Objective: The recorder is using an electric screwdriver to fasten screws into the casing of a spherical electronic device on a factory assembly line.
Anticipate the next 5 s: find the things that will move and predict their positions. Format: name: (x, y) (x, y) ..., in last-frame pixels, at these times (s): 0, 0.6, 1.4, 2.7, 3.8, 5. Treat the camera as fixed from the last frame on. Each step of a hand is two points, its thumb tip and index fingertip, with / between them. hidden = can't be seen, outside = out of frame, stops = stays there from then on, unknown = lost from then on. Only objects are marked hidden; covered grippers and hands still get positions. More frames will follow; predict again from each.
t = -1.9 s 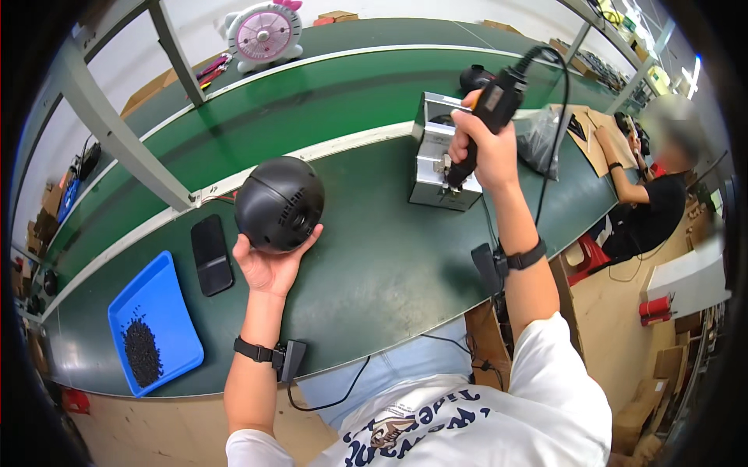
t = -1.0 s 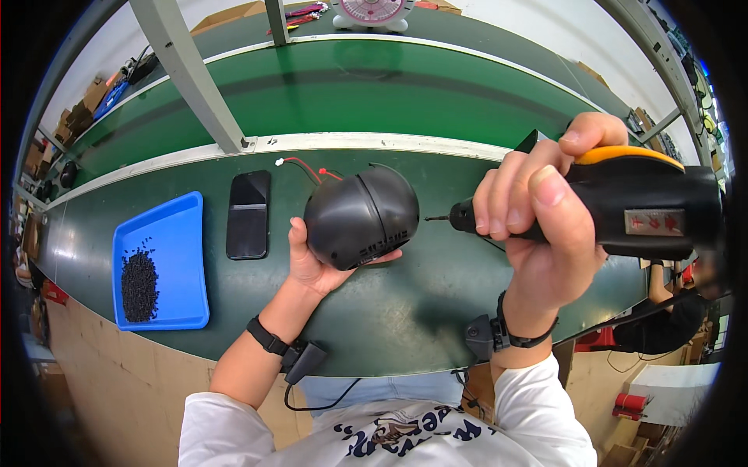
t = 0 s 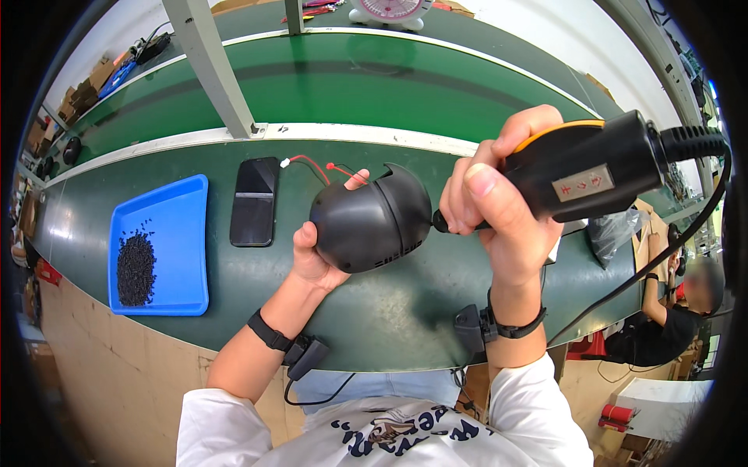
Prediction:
black and orange electric screwdriver: (559, 173) (574, 174) (624, 221) (551, 226) (489, 191) (637, 225)
black spherical device with red wires: (370, 219) (374, 210) (367, 200) (379, 206) (371, 219) (381, 210)
left hand: (308, 224)/(370, 175) (308, 201)/(375, 178) (310, 191)/(360, 174) (334, 194)/(375, 178) (330, 203)/(386, 191) (323, 201)/(376, 180)
right hand: (477, 163)/(507, 135) (495, 164)/(521, 127) (598, 195)/(603, 194) (512, 188)/(521, 133) (407, 188)/(430, 154) (616, 200)/(622, 184)

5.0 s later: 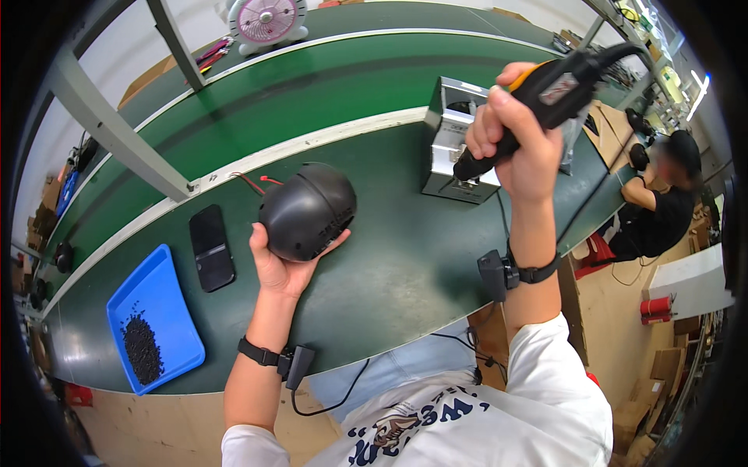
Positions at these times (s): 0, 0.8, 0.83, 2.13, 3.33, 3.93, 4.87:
black and orange electric screwdriver: (538, 105) (484, 136) (482, 136) (505, 126) (430, 145) (384, 145) (316, 206)
black spherical device with red wires: (307, 211) (313, 234) (312, 235) (308, 239) (308, 221) (305, 223) (304, 240)
left hand: (249, 224)/(298, 188) (262, 272)/(306, 191) (264, 272)/(306, 191) (247, 255)/(306, 194) (294, 236)/(295, 185) (300, 238)/(302, 185) (290, 255)/(316, 194)
right hand: (497, 93)/(501, 76) (452, 130)/(471, 67) (448, 130)/(467, 67) (403, 140)/(422, 63) (466, 91)/(405, 37) (399, 112)/(358, 69) (289, 211)/(304, 145)

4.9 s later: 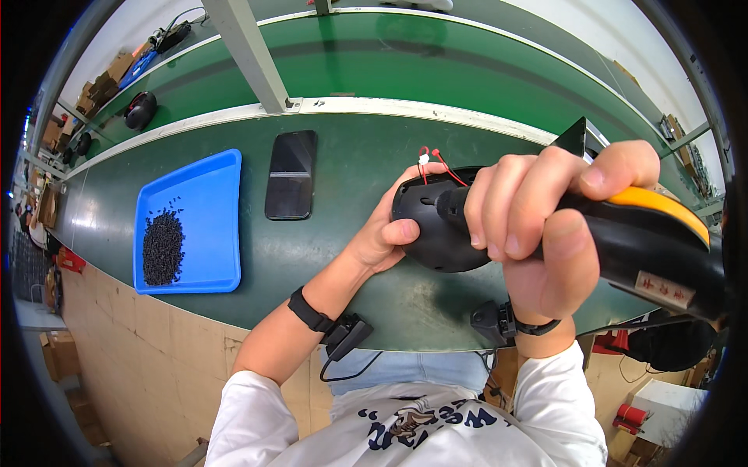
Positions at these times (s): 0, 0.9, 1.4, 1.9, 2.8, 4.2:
black and orange electric screwdriver: (602, 233) (695, 275) (663, 391) (671, 371) stops
black spherical device with red wires: (445, 219) (467, 212) (449, 167) (426, 56) (463, 52) (463, 52)
left hand: (415, 226)/(444, 170) (410, 190)/(422, 158) (440, 163)/(396, 109) (438, 58)/(384, 42) (432, 128)/(418, 106) (419, 177)/(424, 174)

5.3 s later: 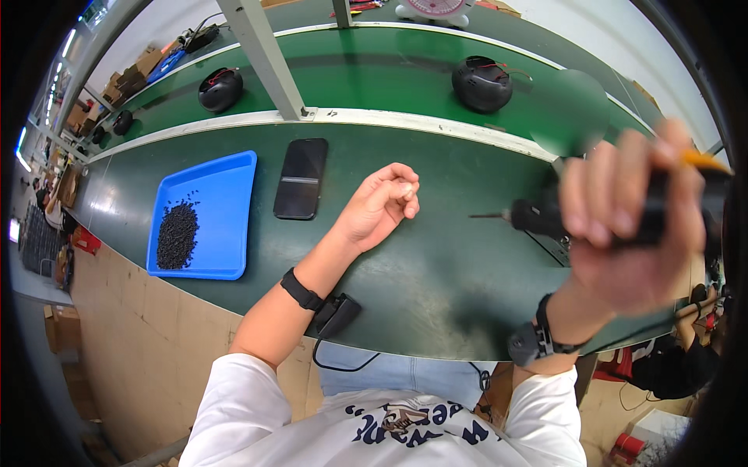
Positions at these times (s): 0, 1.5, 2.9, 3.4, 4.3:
black and orange electric screwdriver: (637, 210) (532, 128) (527, 125) (538, 126) (585, 134)
left hand: (408, 184)/(413, 180) (398, 209)/(411, 172) (400, 209)/(406, 185) (420, 213)/(433, 198) (421, 204)/(421, 205)
right hand: (692, 188)/(657, 145) (455, 117)/(461, 125) (440, 127)/(454, 133) (447, 125)/(457, 132) (565, 89)/(541, 90)

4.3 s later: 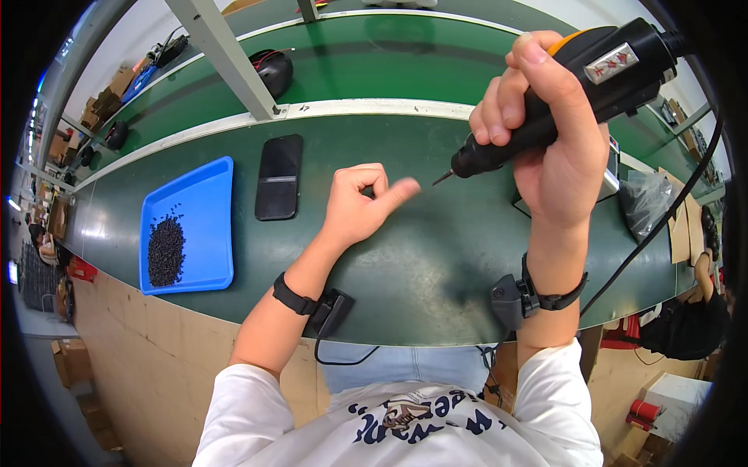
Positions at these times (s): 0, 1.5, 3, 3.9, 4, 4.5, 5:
black and orange electric screwdriver: (567, 93) (660, 120) (667, 184) (678, 181) (670, 179) (637, 137) (583, 108)
black spherical device with red wires: (269, 74) (302, 67) (371, 156) (403, 174) (401, 174) (402, 171) (392, 176)
left hand: (402, 189)/(402, 190) (315, 80)/(271, 50) (298, 188)/(355, 128) (327, 183)/(392, 148) (326, 185)/(398, 152) (325, 184)/(399, 152) (327, 192)/(387, 149)
right hand: (537, 45)/(511, 50) (631, 69)/(609, 72) (645, 153)/(645, 156) (650, 149)/(633, 87) (634, 144)/(618, 79) (586, 119)/(582, 60) (515, 95)/(531, 62)

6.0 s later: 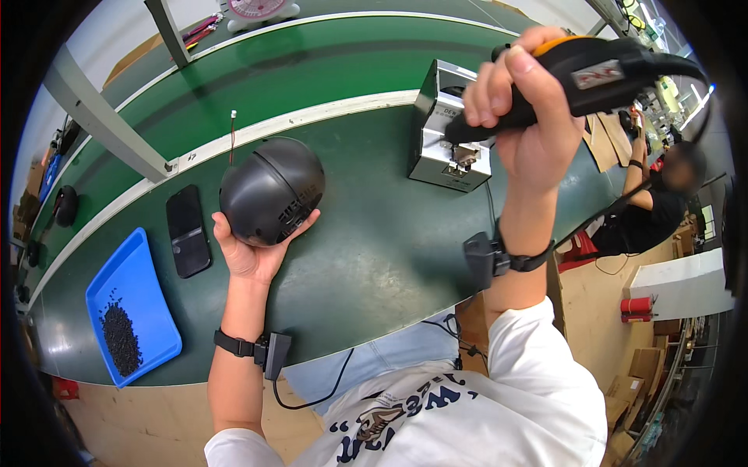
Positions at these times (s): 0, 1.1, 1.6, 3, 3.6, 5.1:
black and orange electric screwdriver: (559, 86) (346, 139) (300, 129) (538, 108) (552, 140) (405, 138)
black spherical device with red wires: (272, 191) (278, 187) (278, 195) (279, 195) (306, 226) (313, 237)
left hand: (214, 215)/(261, 169) (235, 203)/(273, 164) (240, 209)/(274, 169) (218, 221)/(267, 172) (263, 268)/(282, 172) (254, 265)/(313, 184)
right hand: (521, 58)/(511, 48) (345, 94)/(300, 49) (269, 128)/(260, 97) (500, 95)/(505, 95) (588, 133)/(547, 45) (358, 144)/(386, 88)

